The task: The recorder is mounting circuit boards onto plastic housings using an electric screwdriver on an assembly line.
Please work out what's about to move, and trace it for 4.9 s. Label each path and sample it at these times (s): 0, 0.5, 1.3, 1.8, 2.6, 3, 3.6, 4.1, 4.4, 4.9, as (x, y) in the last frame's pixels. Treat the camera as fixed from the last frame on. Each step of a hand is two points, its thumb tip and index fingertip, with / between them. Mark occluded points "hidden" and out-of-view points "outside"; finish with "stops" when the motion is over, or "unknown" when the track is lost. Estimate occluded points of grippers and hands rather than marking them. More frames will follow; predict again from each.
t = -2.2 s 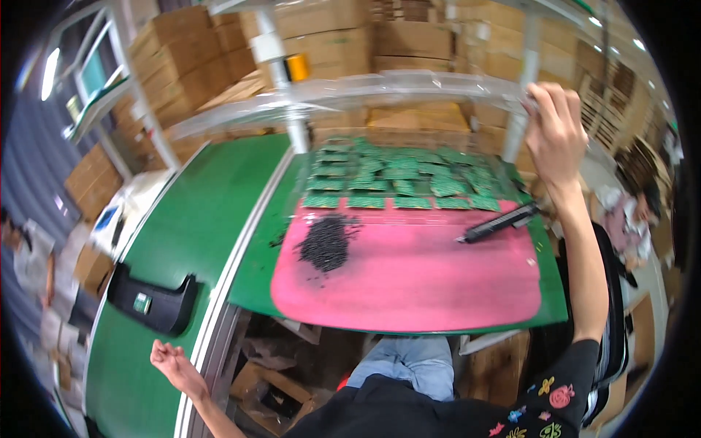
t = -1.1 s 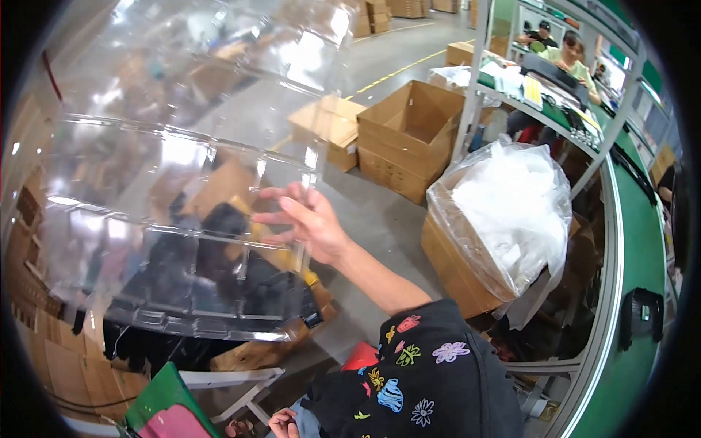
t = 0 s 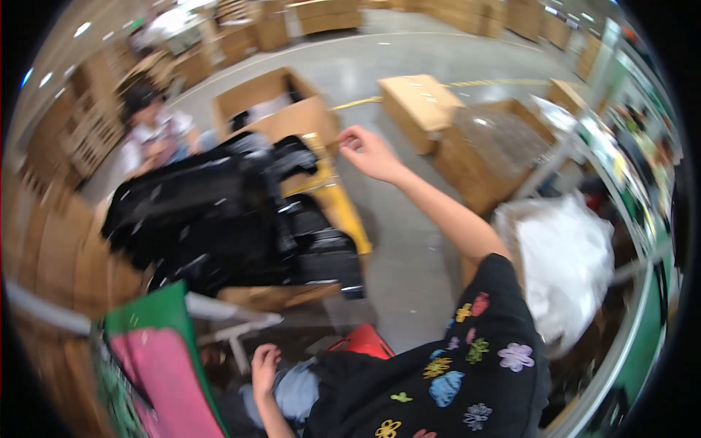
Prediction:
black plastic housing: (186, 197) (169, 189) (135, 166) (206, 365) (218, 415) (215, 426) (220, 433) stops
green circuit board: hidden hidden (115, 417) (115, 417) (136, 410) outside outside outside outside (185, 432)
left hand: (272, 351)/(274, 348) (272, 351)/(271, 347) outside outside outside outside outside outside outside outside
right hand: (344, 149)/(343, 140) (179, 215)/(167, 197) (148, 197)/(153, 189) (201, 360)/(196, 361) (133, 402)/(130, 422) outside outside (125, 427)/(150, 436) (161, 424)/(139, 413) (196, 408)/(173, 409)

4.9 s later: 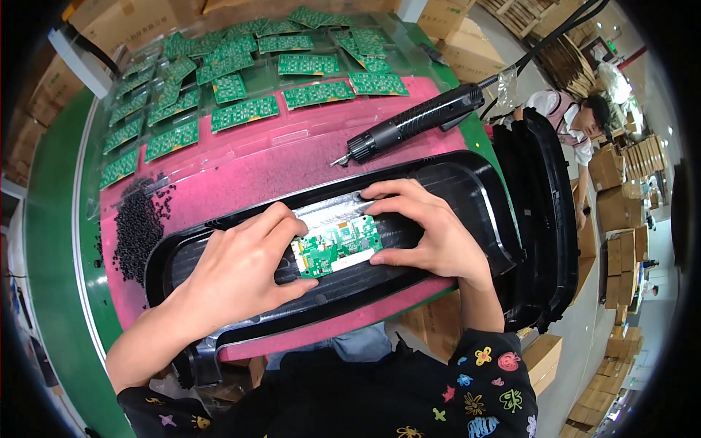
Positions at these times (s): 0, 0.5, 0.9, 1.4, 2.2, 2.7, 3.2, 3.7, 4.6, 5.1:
black electric screwdriver: (414, 123) (414, 123) (414, 123) (420, 117) (423, 152) (465, 228) (457, 262) (497, 254) (478, 159) (476, 186)
handful of small black screws: hidden hidden hidden hidden (286, 220) (309, 233) (303, 253) hidden hidden hidden
left hand: (302, 283)/(297, 236) (301, 282)/(297, 232) (298, 256)/(285, 210) (144, 236)/(139, 214) (270, 224)/(270, 206) (293, 251)/(291, 238) (298, 267)/(292, 248) (299, 262)/(287, 246) (291, 289)/(280, 274) (298, 272)/(291, 259)
right hand: (380, 262)/(370, 214) (378, 259)/(368, 210) (389, 256)/(385, 192) (448, 102)/(452, 81) (510, 84)/(458, 55) (597, 233)/(566, 156) (553, 321)/(543, 210) (590, 297)/(544, 204) (439, 176)/(422, 143) (510, 187)/(447, 143)

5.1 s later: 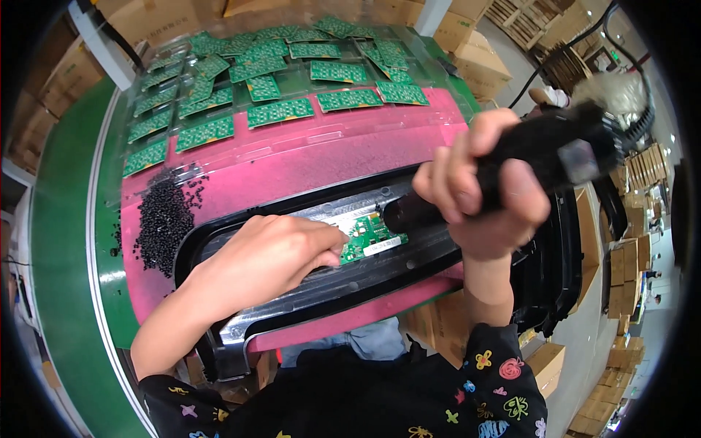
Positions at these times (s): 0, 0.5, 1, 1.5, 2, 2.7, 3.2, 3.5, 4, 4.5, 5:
black electric screwdriver: (504, 170) (512, 216) (490, 212) (470, 177) (425, 129) (484, 228) (487, 209) (483, 213) (467, 252) (490, 247) (524, 209)
left hand: (330, 263)/(324, 250) (343, 252)/(329, 240) (330, 232)/(332, 223) (310, 191)/(302, 193) (304, 212)/(306, 201) (329, 251)/(326, 231) (317, 231)/(317, 222) (322, 221)/(306, 220) (322, 220)/(311, 213) (331, 258)/(334, 237) (326, 251)/(328, 223)
right hand: (527, 171)/(479, 141) (621, 271)/(583, 189) (573, 243)/(518, 181) (396, 212)/(387, 157) (321, 194)/(328, 153) (573, 264)/(528, 194) (464, 247)/(415, 184) (373, 279)/(377, 207) (339, 346)/(348, 250) (565, 307)/(526, 225) (543, 228)/(495, 175)

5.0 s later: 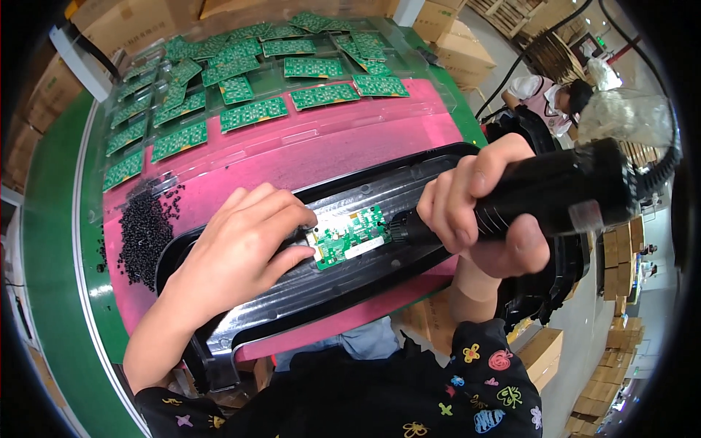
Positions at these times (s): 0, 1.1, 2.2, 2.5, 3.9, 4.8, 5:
black plastic housing: (329, 268) (329, 268) (329, 268) (333, 223) (52, 330) (66, 373) (66, 373)
green circuit board: (349, 237) (349, 237) (349, 237) (349, 237) (49, 342) (65, 379) (65, 379)
black electric screwdriver: (515, 203) (472, 193) (410, 116) stops
black plastic housing: hidden hidden (589, 221) (589, 221) (499, 128) (332, 256) (330, 257)
left hand: (306, 255)/(306, 226) (308, 249)/(305, 228) (262, 210)/(266, 188) (193, 229)/(184, 215) (56, 350)/(55, 348) (235, 242)/(229, 222) (232, 243)/(227, 222)
right hand: (537, 230)/(481, 170) (466, 216)/(447, 172) unknown

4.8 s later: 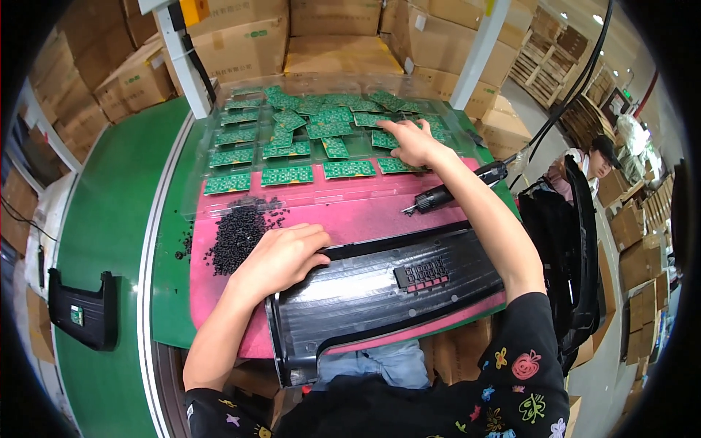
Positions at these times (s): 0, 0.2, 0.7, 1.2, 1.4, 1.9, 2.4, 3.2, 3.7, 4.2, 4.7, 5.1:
black electric screwdriver: (460, 187) (460, 187) (460, 187) (460, 187) (460, 187) (460, 187) (460, 187) (490, 190) (494, 219) (509, 240) (504, 249) (513, 236)
green circuit board: (388, 139) (392, 134) (411, 251) (427, 251) (420, 272) (418, 274) (416, 268) stops
left hand: (326, 262)/(325, 246) (324, 262)/(322, 246) (355, 259)/(391, 212) (397, 280)/(404, 235) (389, 297)/(398, 261) (386, 303)/(395, 264) (382, 305)/(392, 255) (383, 254)/(386, 245) (396, 278)/(396, 270) (396, 277)/(399, 268) (399, 283)/(402, 274) (393, 277)/(391, 272)
right hand: (399, 151)/(383, 121) (397, 146)/(386, 113) (406, 225)/(378, 220) (454, 273)/(453, 229) (445, 285)/(445, 252) (442, 288)/(441, 255) (487, 220)/(503, 178) (527, 152)/(492, 147) (554, 209)/(507, 194) (581, 250)/(546, 216) (572, 264)/(545, 230) (584, 251)/(551, 213)

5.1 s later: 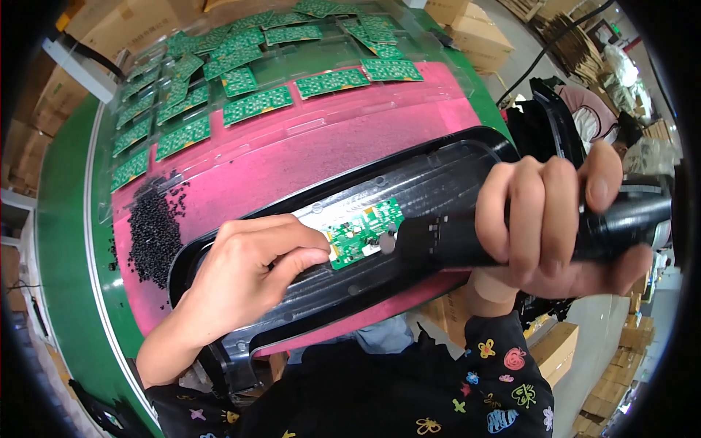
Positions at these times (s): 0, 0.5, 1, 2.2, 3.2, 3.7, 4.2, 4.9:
black electric screwdriver: (531, 230) (522, 146) (511, 135) (484, 309) (439, 221) (429, 171) (422, 114) (468, 266)
left hand: (326, 260)/(321, 252) (325, 281)/(324, 271) (310, 284)/(305, 277) (333, 273)/(333, 256) (303, 232)/(301, 224) (302, 241)/(300, 234) (306, 243)/(303, 237) (323, 258)/(319, 246)
right hand: (645, 278)/(612, 190) (564, 159)/(494, 114) (509, 170)/(434, 119) (581, 417)/(589, 329) (548, 290)/(413, 143) (363, 246)/(343, 151) (318, 202)/(311, 137) (593, 313)/(537, 221)

